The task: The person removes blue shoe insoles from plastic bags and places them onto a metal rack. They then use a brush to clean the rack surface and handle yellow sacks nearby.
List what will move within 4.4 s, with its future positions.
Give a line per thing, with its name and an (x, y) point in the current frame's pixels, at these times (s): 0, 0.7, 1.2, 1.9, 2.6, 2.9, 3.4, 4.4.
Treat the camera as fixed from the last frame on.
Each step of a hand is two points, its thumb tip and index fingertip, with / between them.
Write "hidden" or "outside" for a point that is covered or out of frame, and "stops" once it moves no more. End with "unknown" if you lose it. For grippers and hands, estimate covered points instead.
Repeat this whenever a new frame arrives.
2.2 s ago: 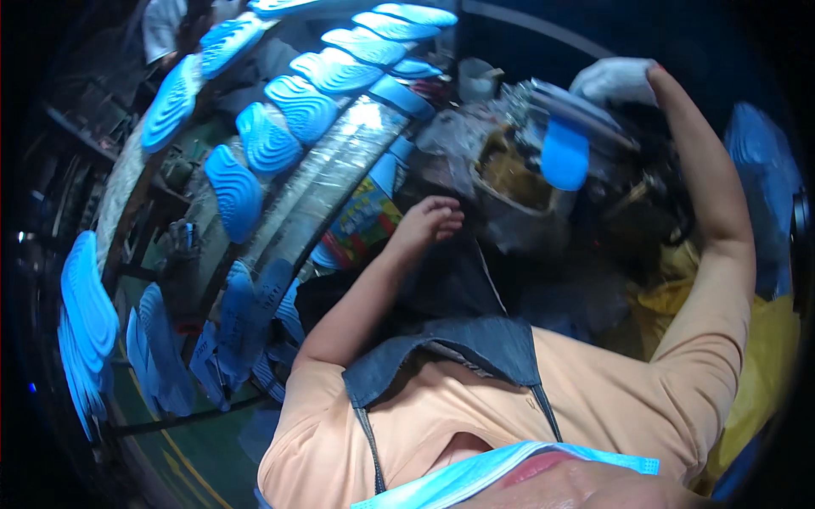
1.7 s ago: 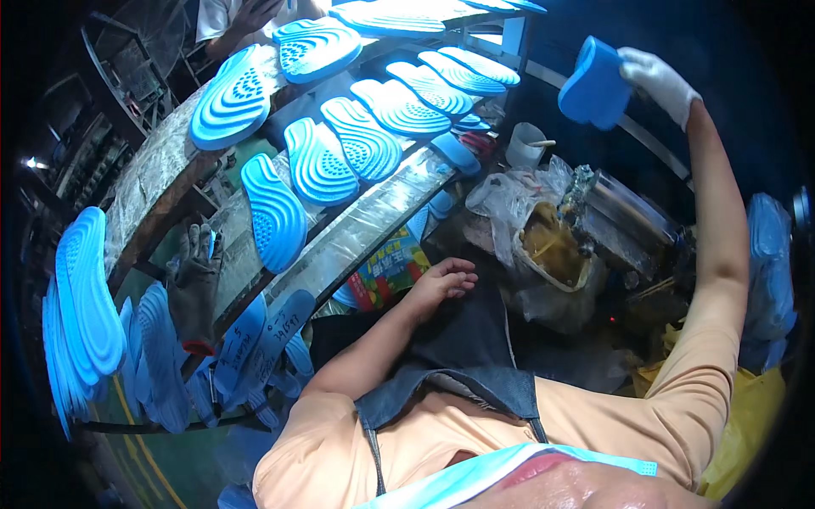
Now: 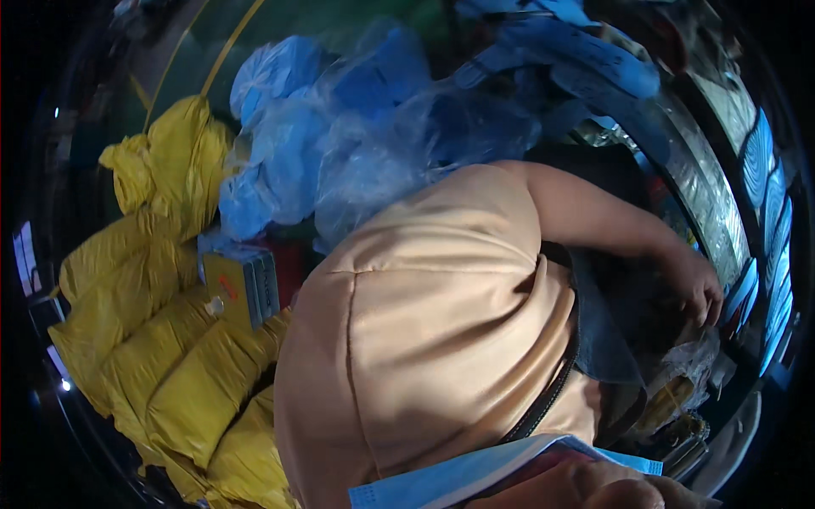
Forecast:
blue insole: hidden hidden hidden hidden (239, 149) (369, 57) (597, 98) (667, 253)
clear plastic bag of insoles: (283, 146) (268, 154) (247, 170) (316, 146) stops
left hand: (696, 321)/(704, 322) (277, 153)/(274, 152) (325, 138)/(315, 131) (305, 148)/(281, 131) (249, 133)/(244, 117) (368, 72)/(372, 27) (561, 148)/(594, 110) (652, 248)/(659, 248)

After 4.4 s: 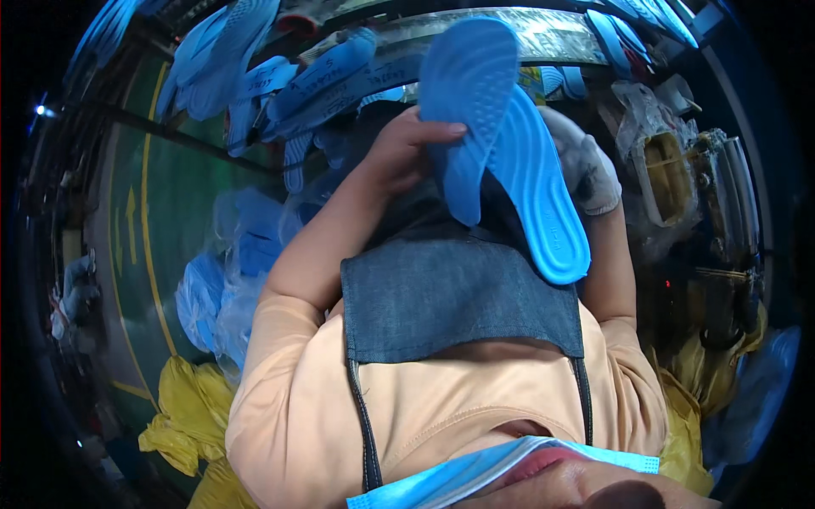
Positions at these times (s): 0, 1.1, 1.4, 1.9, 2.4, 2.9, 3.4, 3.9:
blue insole: (469, 108) (462, 48) stops
blue insole: (537, 185) (520, 48) stops
clear plastic bag of insoles: (239, 318) (239, 318) (239, 318) (239, 318) (239, 318) (222, 368) (229, 364) (223, 368)
left hand: (461, 122)/(473, 112) (287, 156)/(295, 145) (285, 186)/(289, 175) (295, 200)/(299, 190) (289, 338)/(275, 344) (287, 329)/(280, 329) (252, 356)/(248, 356) (239, 350)/(227, 352)
right hand: (568, 146)/(540, 115) (516, 105)/(511, 100) (488, 90)/(485, 92) (496, 93)/(488, 91) (506, 84)/(496, 81) (478, 79)/(474, 73) (474, 85)/(469, 80) (455, 81)/(447, 76)

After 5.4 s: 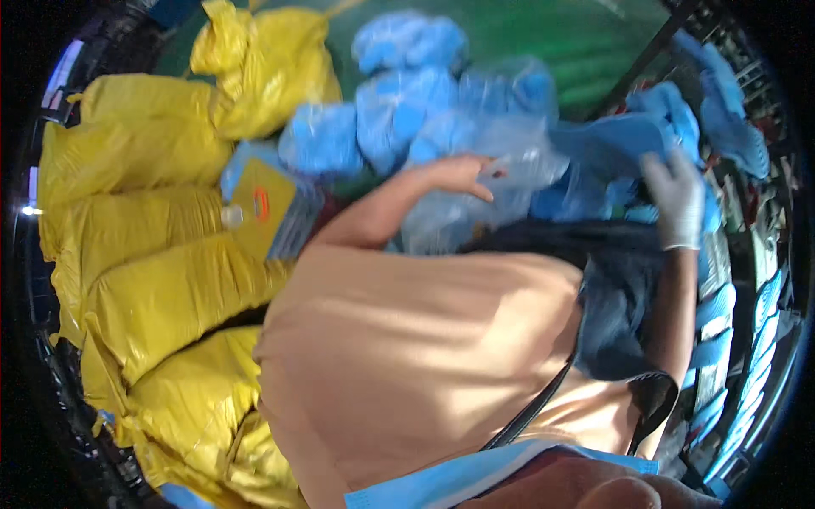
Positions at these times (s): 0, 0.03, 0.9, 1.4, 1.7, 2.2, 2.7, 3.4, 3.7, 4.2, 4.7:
blue insole: (611, 143) (625, 151) (699, 238) (706, 262) (716, 280) (731, 294) (678, 366) (688, 375) (683, 376) (696, 374) (691, 376)
clear plastic bag of insoles: (490, 146) (497, 151) (466, 128) (411, 112) (416, 104) stops
left hand: (488, 195)/(500, 174) (487, 208)/(500, 187) (395, 91)/(398, 79) (379, 135)/(378, 133) (476, 98)/(480, 82) (703, 298)/(743, 270) (697, 360)/(695, 368) (689, 365)/(698, 350) (687, 370)/(701, 357) (683, 356)/(694, 351) (702, 362)/(705, 362)
right hand: (651, 161)/(654, 153) (665, 169)/(667, 161) (735, 273)/(742, 260) (740, 305)/(746, 292) (738, 325)/(749, 308) (733, 333)/(735, 313) (668, 404)/(673, 394) (681, 389)/(696, 384) (680, 393)/(687, 384) (697, 393)/(700, 385) (699, 401)/(701, 393)

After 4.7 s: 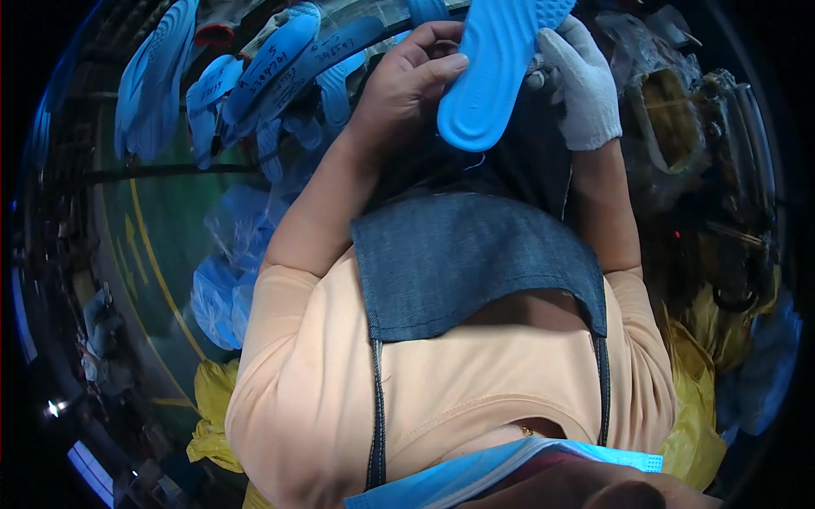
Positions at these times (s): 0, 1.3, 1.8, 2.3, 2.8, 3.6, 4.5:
blue insole: outside outside outside outside outside outside (683, 74)
blue insole: (497, 61) (484, 54) (685, 184) (716, 159) (767, 130) hidden hidden
left hand: (463, 55)/(474, 33) (501, 58)/(507, 51) (703, 189)/(708, 189) (677, 123)/(672, 138) (539, 19)/(536, 10) (518, 13)/outside (611, 65)/(637, 35)
right hand: (546, 32)/(536, 22) (567, 38)/(549, 10) unknown

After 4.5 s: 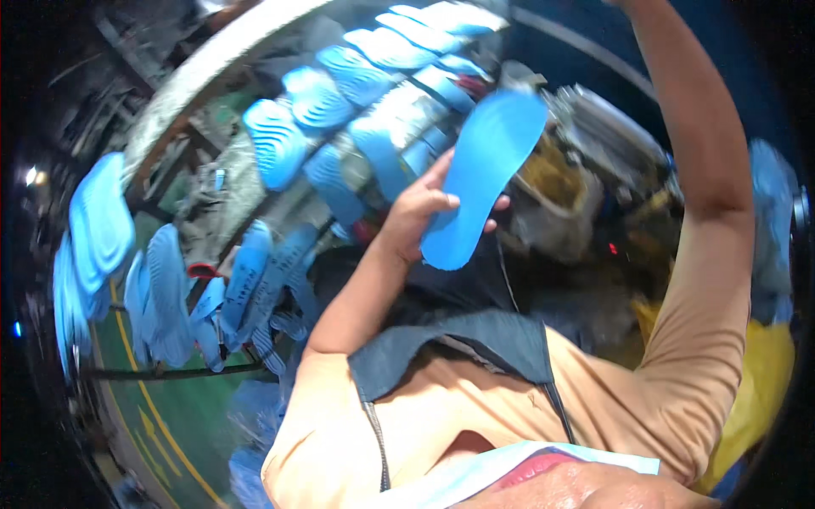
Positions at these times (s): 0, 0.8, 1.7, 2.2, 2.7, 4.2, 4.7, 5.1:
blue insole: (331, 185) (331, 185) (310, 190) (309, 198) (366, 185) outside (253, 27) (249, 28)
blue insole: (481, 176) (580, 160) outside outside hidden hidden (251, 13) (251, 13)
blue insole: (379, 155) (379, 155) (379, 155) (379, 155) (379, 155) (379, 155) (379, 155) (359, 154)
left hand: (444, 203)/(458, 149) (499, 194)/(502, 179) (338, 192)/(318, 183) (338, 193)/(322, 186) (357, 191)/(374, 168) (384, 173)/(367, 155) stops
right hand: outside (598, 90)/(589, 96) outside outside outside outside outside outside

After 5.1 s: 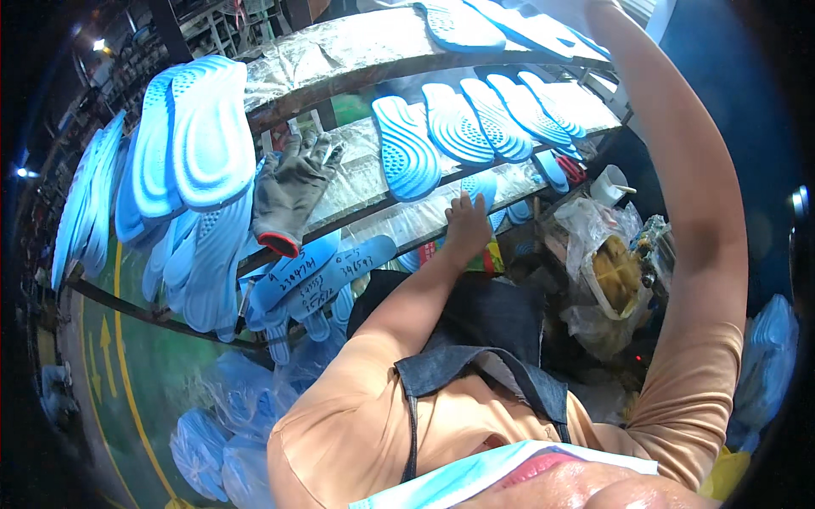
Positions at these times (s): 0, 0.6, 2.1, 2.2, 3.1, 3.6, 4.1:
blue insole: (479, 193) (685, 343) (427, 41) (403, 45) hidden hidden hidden
left hand: (482, 223)/(478, 198) (617, 302)/(640, 293) (512, 265)/(515, 261) (508, 263)/(512, 260) (514, 273)/(522, 269) (520, 256)/(526, 259) (542, 222)/(544, 221)
right hand: outside (725, 213)/(720, 195) outside outside (679, 275)/(667, 243) (541, 281)/(542, 273) (511, 310)/(509, 308)

